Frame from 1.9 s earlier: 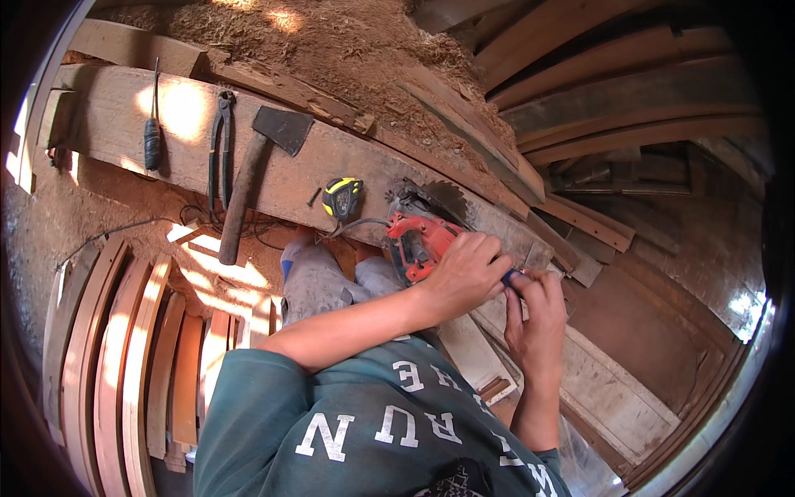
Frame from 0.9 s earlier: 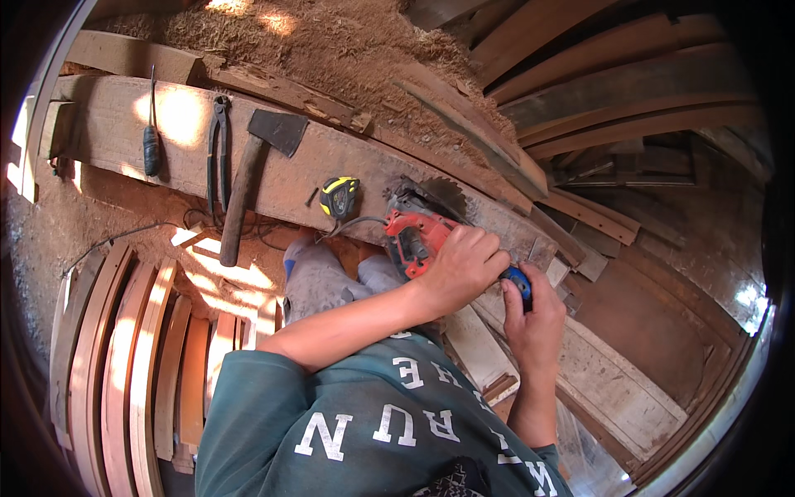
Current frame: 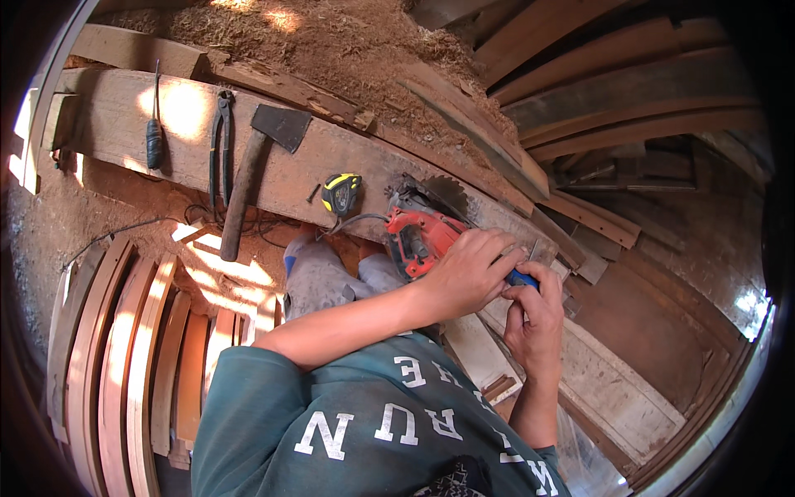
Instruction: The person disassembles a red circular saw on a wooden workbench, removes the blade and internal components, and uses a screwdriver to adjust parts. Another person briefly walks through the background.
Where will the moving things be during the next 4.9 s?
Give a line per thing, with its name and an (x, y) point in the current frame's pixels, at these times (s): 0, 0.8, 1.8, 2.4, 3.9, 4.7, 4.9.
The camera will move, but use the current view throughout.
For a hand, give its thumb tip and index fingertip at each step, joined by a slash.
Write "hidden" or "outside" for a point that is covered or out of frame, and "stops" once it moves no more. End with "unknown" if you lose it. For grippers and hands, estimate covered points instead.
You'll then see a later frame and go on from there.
blue-handled screwdriver: (514, 277) (514, 270) (498, 257) (547, 266) (541, 305) (373, 352) (356, 362)
left hand: (504, 277)/(518, 256) (506, 280)/(517, 258) (436, 236)/(447, 223) (362, 180)/(367, 171) (525, 322)/(537, 286) (384, 359)/(373, 350) (366, 368)/(355, 359)
right hand: (509, 296)/(514, 281) (514, 290)/(520, 274) (504, 275)/(510, 258) (565, 289)/(578, 281) (546, 307)/(562, 292) (302, 422)/(271, 388) (174, 423)/(146, 367)

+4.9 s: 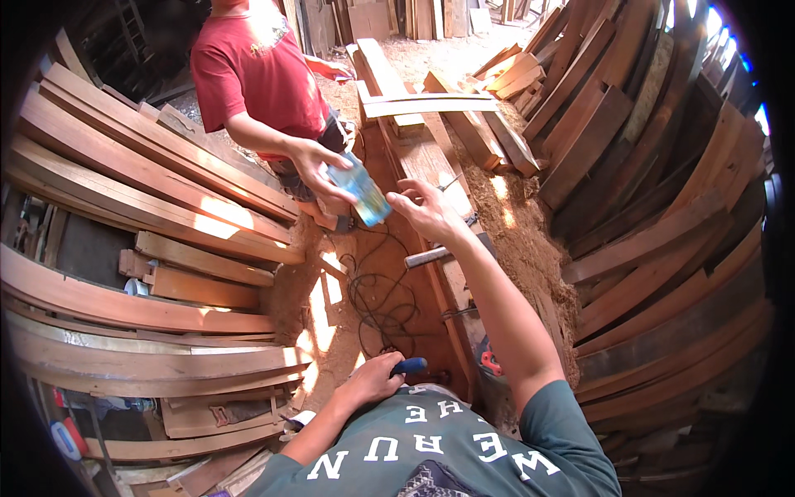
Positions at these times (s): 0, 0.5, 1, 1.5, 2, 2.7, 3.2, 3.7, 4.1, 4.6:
blue-handled screwdriver: (402, 367) (371, 320) (351, 261) (354, 275) (497, 316) (526, 389) (547, 383) (557, 382) (586, 398) (578, 400)
blue banknote: (359, 189) (404, 204) (394, 273) (388, 301) (351, 338) hidden hidden hidden hidden hidden
left hand: (404, 376)/(402, 367) (385, 326)/(381, 327) (384, 270)/(369, 263) (380, 292)/(371, 281) (349, 334)/(354, 331) (353, 380)/(352, 377) (398, 383)/(397, 381) (372, 377)/(371, 379) (361, 372)/(358, 375) (347, 352)/(347, 352)
right hand: (391, 198)/(401, 190) (411, 203)/(409, 200) (399, 256)/(395, 239) (399, 303)/(392, 284) (484, 322)/(495, 307) (522, 392)/(526, 384) (544, 382)/(549, 375) (552, 377)/(565, 368) (577, 399)/(597, 392) (573, 405)/(592, 403)

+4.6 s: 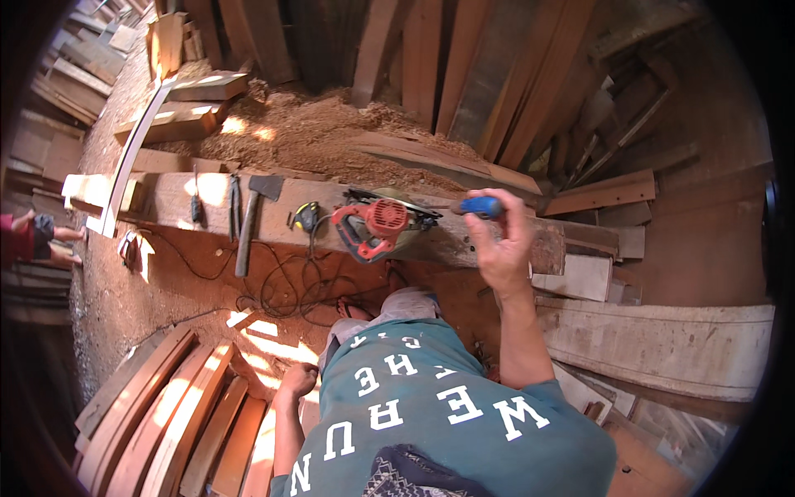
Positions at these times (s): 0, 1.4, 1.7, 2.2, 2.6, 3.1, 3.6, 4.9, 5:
blue-handled screwdriver: (467, 207) (436, 203) (432, 212) (399, 207) (395, 196) (378, 200) hidden (409, 186) (407, 193)
left hand: (314, 371)/(317, 369) (327, 274)/(326, 252) (339, 256)/(341, 232) (409, 224)/(412, 204) (407, 209)/(402, 198) (392, 205)/(392, 204) (394, 204)/(392, 197) (416, 200)/(410, 181) (417, 199)/(413, 180)
right hand: (468, 217)/(483, 193) (435, 215)/(447, 196) (427, 216)/(443, 205) (402, 210)/(414, 202) (404, 207)/(396, 194) (393, 204)/(384, 190) (397, 209)/(387, 199) (425, 189)/(411, 183) (424, 192)/(414, 183)

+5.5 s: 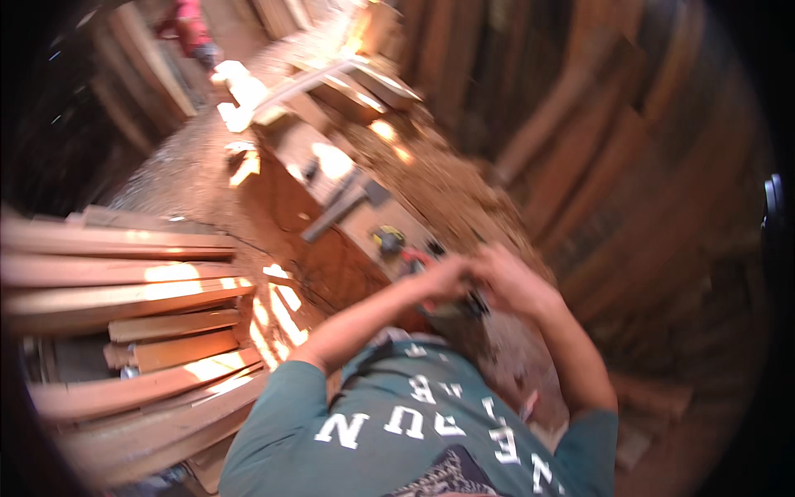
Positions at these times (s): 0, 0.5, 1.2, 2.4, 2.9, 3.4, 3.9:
blue-handled screwdriver: hidden hidden (465, 266) (463, 275) (460, 276) (460, 281) (432, 226)
left hand: (470, 284)/(476, 277) (464, 275)/(466, 270) (469, 283)/(470, 268) (480, 282)/(463, 270) (481, 281)/(458, 272) (484, 279)/(460, 271) (464, 225)/(460, 218)
right hand: (473, 280)/(471, 270) (464, 272)/(463, 263) (475, 282)/(468, 270) (465, 296)/(464, 281) (458, 291)/(460, 283) stops

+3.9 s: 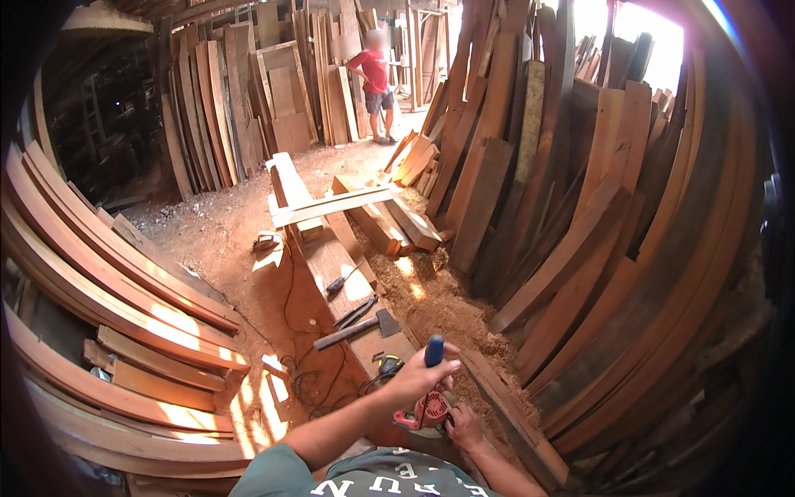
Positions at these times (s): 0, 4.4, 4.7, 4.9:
blue-handled screwdriver: (434, 360) hidden (504, 226) (470, 153)

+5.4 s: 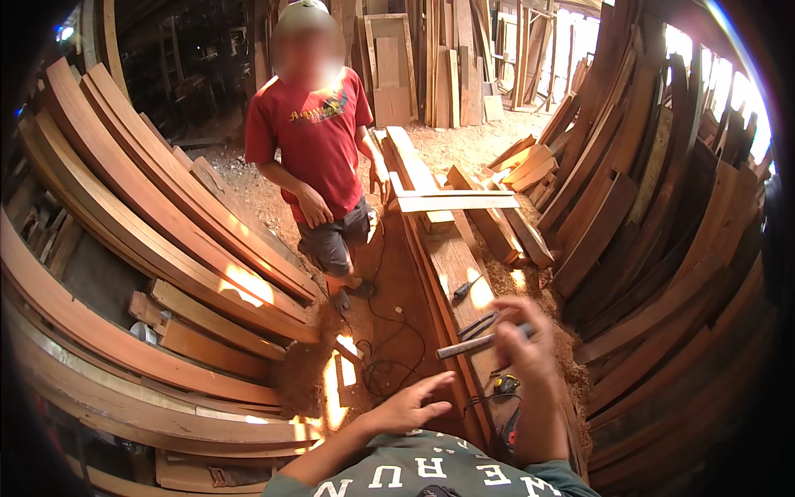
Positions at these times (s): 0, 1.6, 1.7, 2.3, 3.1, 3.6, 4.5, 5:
blue-handled screwdriver: (522, 333) (488, 389) (484, 389) (653, 330) (488, 389) (519, 388) (625, 432) (602, 453)
left hand: (445, 403)/(448, 378) (460, 406)/(466, 412) (458, 405)/(461, 410) (396, 419)/(397, 411) (471, 399)/(468, 405) (430, 392)/(437, 394) (450, 421)/(455, 412) (515, 435)/(531, 417)
right hand: (506, 317)/(501, 302) (487, 384)/(490, 372) (479, 390)/(479, 382) (645, 320)/(640, 317) (507, 376)/(501, 378) (541, 376)/(538, 371) (637, 432)/(651, 421) (600, 455)/(614, 449)

